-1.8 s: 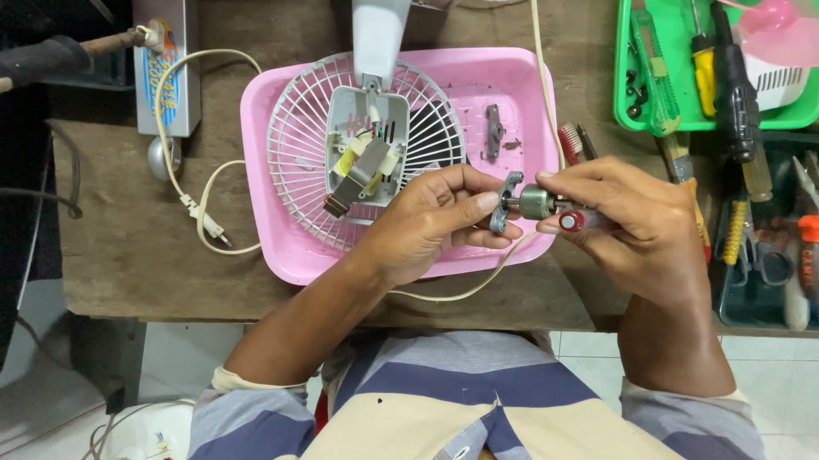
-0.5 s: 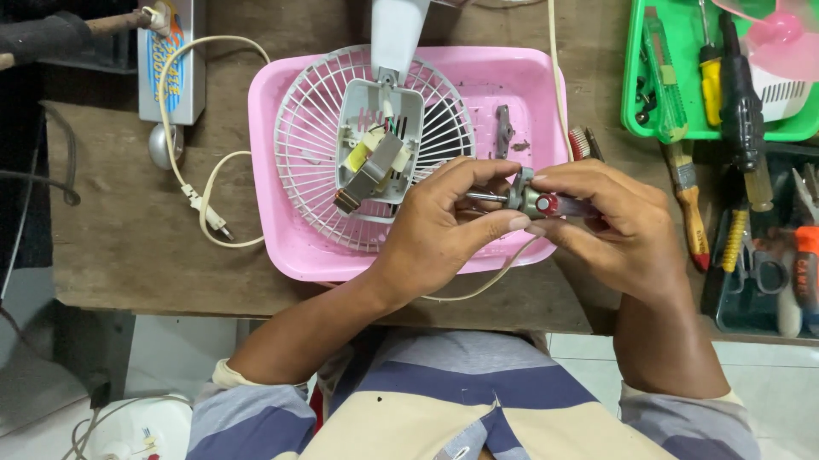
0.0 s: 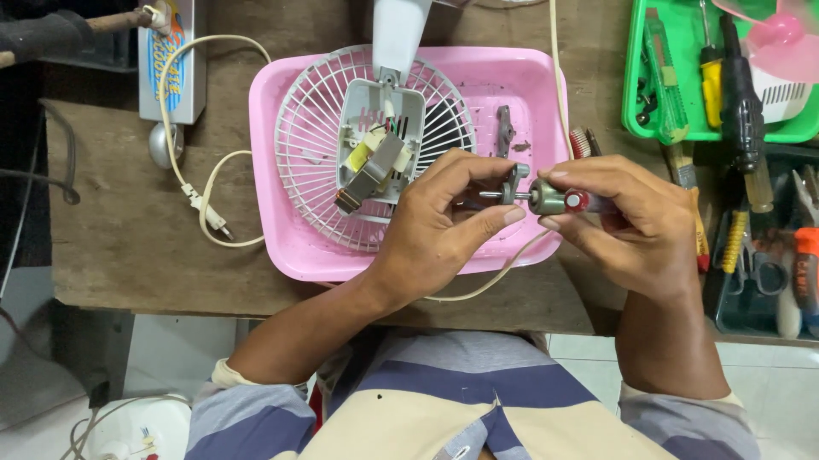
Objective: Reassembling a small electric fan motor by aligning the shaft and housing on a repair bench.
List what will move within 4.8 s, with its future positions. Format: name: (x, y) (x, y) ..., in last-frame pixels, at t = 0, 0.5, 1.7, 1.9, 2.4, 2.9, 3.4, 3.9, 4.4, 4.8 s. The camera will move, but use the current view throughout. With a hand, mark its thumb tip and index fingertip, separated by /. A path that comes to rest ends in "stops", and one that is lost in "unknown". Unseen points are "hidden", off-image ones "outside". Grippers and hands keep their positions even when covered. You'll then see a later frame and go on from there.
motor rotor with shaft: (546, 197) (548, 201) (551, 207) (549, 208) (555, 208) (555, 209) (583, 185) (549, 209) (553, 217) (576, 194)
grey metal bearing bracket: (512, 187) (514, 191) (526, 196) (525, 197) (527, 197) (530, 199) (549, 181) (520, 205) (514, 197) (529, 179)
clear tester screwdriver with red cap: (586, 202) (589, 211) (592, 221) (586, 222) (594, 220) (596, 222) (629, 182) (599, 199) (593, 241) (619, 216)
left hand: (518, 213)/(514, 169) (518, 216)/(516, 178) (521, 225)/(528, 184) (523, 226)/(527, 186) (525, 226)/(529, 185) (527, 231)/(532, 188) (484, 172)/(496, 193) (530, 221)/(545, 175) (521, 220)/(537, 199) (529, 182)/(546, 175)
right hand: (545, 215)/(555, 178) (544, 221)/(559, 184) (550, 230)/(561, 190) (550, 230)/(556, 191) (555, 228)/(564, 190) (559, 229)/(564, 190) (585, 193)/(590, 164) (563, 222)/(557, 188) (528, 257)/(555, 190) (550, 218)/(579, 165)

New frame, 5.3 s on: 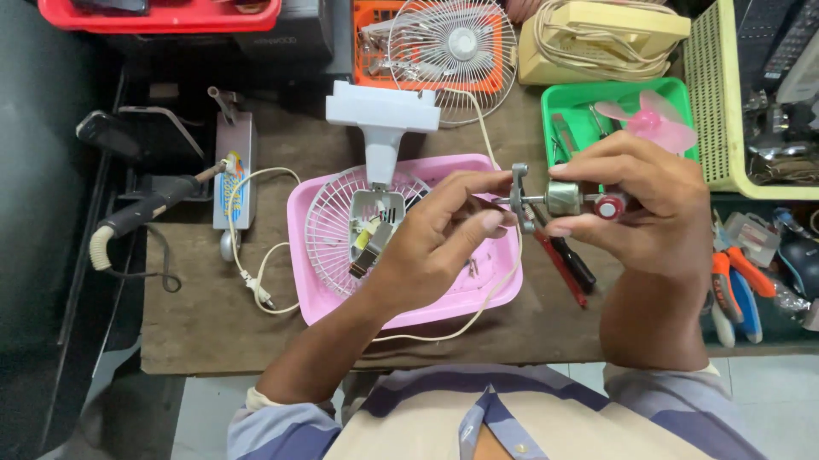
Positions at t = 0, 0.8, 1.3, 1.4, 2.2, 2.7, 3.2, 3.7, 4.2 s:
motor rotor with shaft: (563, 198) (537, 186) (526, 176) (525, 174) (516, 184) (523, 186) (519, 190) (542, 195) (539, 197)
grey metal bearing bracket: (520, 198) (497, 183) (485, 165) (484, 166) (479, 170) (483, 174) (488, 188) (505, 213) (507, 219)
clear tester screwdriver with red cap: (612, 206) (588, 187) (574, 178) (572, 176) (566, 193) (576, 204) (569, 189) (592, 190) (585, 190)
left hand: (494, 217)/(512, 178) (477, 198)/(484, 147) (463, 183)/(475, 154) (469, 193)/(478, 147) (467, 186)/(476, 162) (473, 181)/(491, 165) (472, 190)/(491, 173) (505, 239)/(519, 184) (504, 238)/(519, 182)
right hand: (545, 232)/(559, 172) (526, 218)/(531, 156) (511, 204)/(526, 150) (508, 202)/(528, 148) (513, 211)/(526, 163) (514, 220)/(533, 167) (516, 208)/(526, 171) (529, 198)/(555, 196) (521, 196)/(552, 202)

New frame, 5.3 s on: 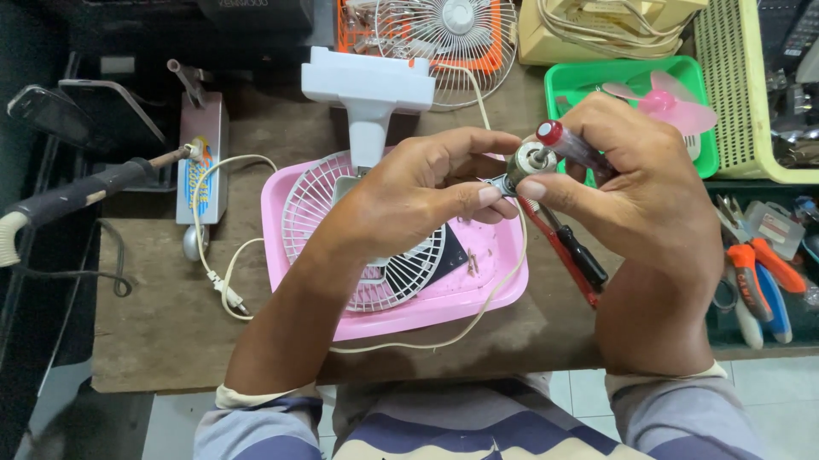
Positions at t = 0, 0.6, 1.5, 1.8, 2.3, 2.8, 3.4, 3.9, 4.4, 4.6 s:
motor rotor with shaft: (531, 162) (525, 156) (495, 159) (493, 152) (481, 143) (478, 143) (477, 145) (484, 150) stops
grey metal bearing bracket: (502, 185) (503, 190) (484, 178) (509, 158) (506, 147) (505, 149) (507, 153) (513, 158) (515, 161) (519, 160)
clear tester screwdriver with red cap: (567, 143) (558, 142) (521, 132) (539, 115) (598, 103) (631, 110) (616, 152) stops
green utility knife: (564, 109) (564, 109) (564, 109) (564, 109) (564, 109) (564, 109) (564, 109) (576, 138) (605, 160) (718, 192)
left hand: (498, 191)/(527, 150) (506, 165)/(515, 167) (492, 154)/(497, 132) (486, 146)/(503, 128) (486, 174)/(495, 132) (482, 175)/(492, 131) (483, 177)/(494, 136) (486, 182)/(501, 139) (490, 186)/(504, 139) (494, 185)/(509, 140)
right hand: (521, 180)/(556, 169) (507, 175)/(542, 166) (517, 148)/(514, 128) (538, 128)/(533, 123) (593, 80)/(593, 66) (645, 98)/(655, 83) (621, 169)/(632, 158) (578, 191)/(601, 162) (620, 182)/(629, 173) (732, 232)/(745, 224)

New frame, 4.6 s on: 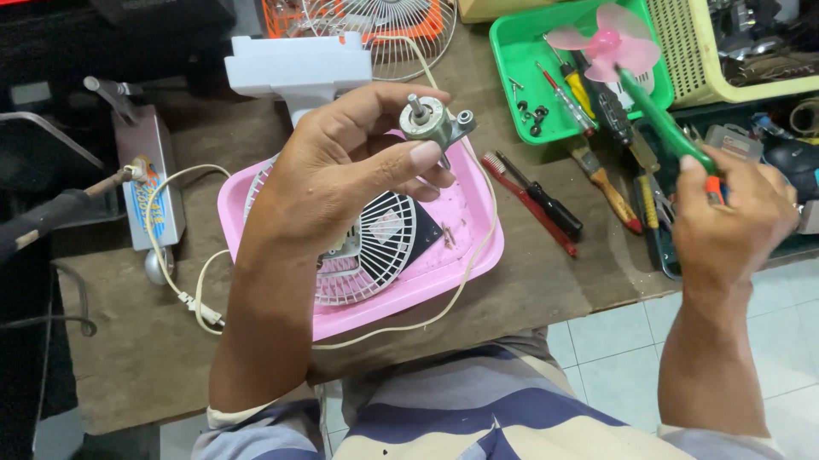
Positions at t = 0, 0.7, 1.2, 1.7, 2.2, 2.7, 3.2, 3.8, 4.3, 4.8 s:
motor rotor with shaft: (425, 120) (425, 123) (423, 124) (425, 124) (427, 129) (342, 97) (298, 88) (288, 95) (311, 100) (320, 101)
grey metal bearing bracket: (458, 124) (459, 127) (458, 127) (458, 128) (460, 135) (381, 96) (341, 85) (332, 91) (353, 96) (362, 98)
green utility knife: (665, 123) (672, 198) stops
pink fan blade: (607, 42) (607, 42) (607, 42) (607, 42) (607, 42) (600, 42) (592, 30) outside outside outside
left hand: (435, 155)/(446, 105) (433, 158)/(445, 109) (432, 157)/(443, 109) (430, 157)/(445, 112) (431, 163)/(446, 117) (357, 131)/(363, 74) (314, 119)/(320, 58) (302, 131)/(312, 62) (326, 137)/(332, 69) (333, 135)/(342, 72)
right hand: (693, 161)/(704, 151) (719, 207)/(723, 205) (698, 192)/(707, 179) (625, 142)/(633, 120) (627, 81)/(632, 65) (641, 72)/(636, 66) (649, 32)/(649, 38) outside outside (537, 13)/(537, 12)

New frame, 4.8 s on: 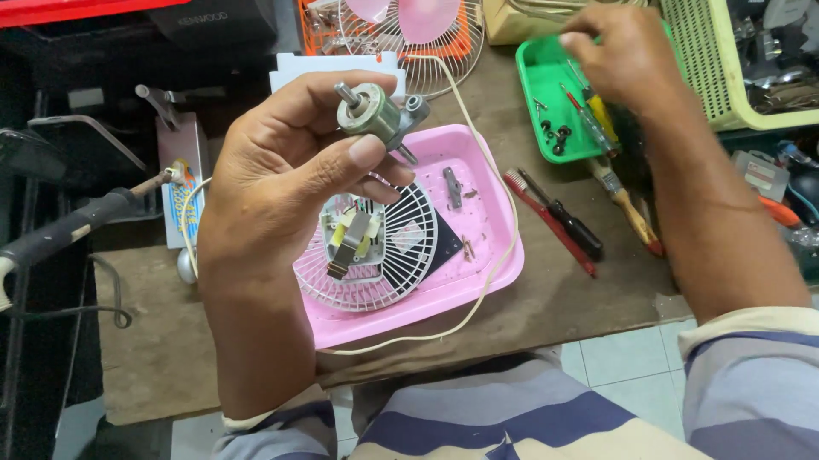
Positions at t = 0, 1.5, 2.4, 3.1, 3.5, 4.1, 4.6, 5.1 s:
motor rotor with shaft: (369, 114) (358, 110) (379, 113) (378, 115) (383, 116) (384, 116) stops
grey metal bearing bracket: (408, 112) (399, 110) (417, 115) (418, 117) (422, 119) (425, 118) stops
clear tester screwdriver with red cap: (590, 123) (590, 123) (590, 123) (590, 123) (590, 123) (590, 123) (614, 95) (615, 100)
black soldering iron: (630, 126) (630, 126) (644, 119) (665, 108) (683, 109) stops
yellow-handled screwdriver: (599, 111) (599, 111) (599, 111) (599, 111) (599, 111) (618, 95) (626, 87) (619, 87)
long screwdriver with amber handle: (665, 174) (665, 174) (665, 174) (665, 174) (664, 164) (666, 150) stops
left hand: (380, 146)/(389, 88) (370, 143)/(377, 82) (390, 147)/(399, 87) (389, 147)/(397, 91) (392, 151)/(403, 93) (395, 150)/(407, 92) (401, 151)/(411, 97) (401, 153)/(411, 97)
right hand: (565, 36)/(565, 35) (475, 73)/(499, 13) (634, 95)/(642, 83) (653, 101)/(663, 80) (653, 102)/(657, 117) (641, 84)/(641, 78) (603, 109)/(634, 90) (601, 86)/(625, 72)

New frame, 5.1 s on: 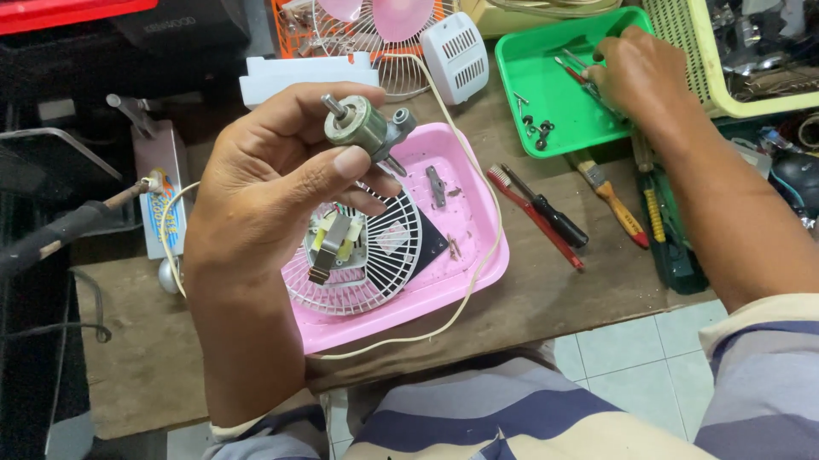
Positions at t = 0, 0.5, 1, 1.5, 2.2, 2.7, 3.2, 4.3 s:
motor rotor with shaft: (356, 124) (359, 124) (353, 125) (358, 128) (357, 128) (357, 129) (352, 128) (408, 139)
grey metal bearing bracket: (395, 125) (398, 125) (393, 126) (399, 132) (398, 131) (400, 131) (395, 131) (441, 145)
clear tester screwdriver with red cap: (595, 93) (551, 103) stops
yellow-handled screwdriver: (599, 80) (573, 106) stops
black-handled screwdriver: (559, 220) (559, 220) (559, 220) (553, 195) (596, 94) stops
wooden paintbrush with red tip: (608, 194) (608, 194) (608, 194) (608, 194) (608, 194) (608, 194) (592, 171) (613, 97)
left hand: (368, 158)/(379, 100) (368, 158)/(379, 100) (363, 157)/(373, 100) (367, 164)/(378, 104) (367, 166)/(379, 103) (366, 166)/(378, 103) (362, 167)/(374, 101) (417, 171)/(431, 122)
right hand: (585, 78)/(608, 63) (563, 76)/(597, 46) (551, 172)/(561, 176) (558, 204)/(550, 183) (564, 140)/(578, 138) (539, 229)/(553, 226) (555, 217)/(565, 213) (602, 87)/(622, 60)

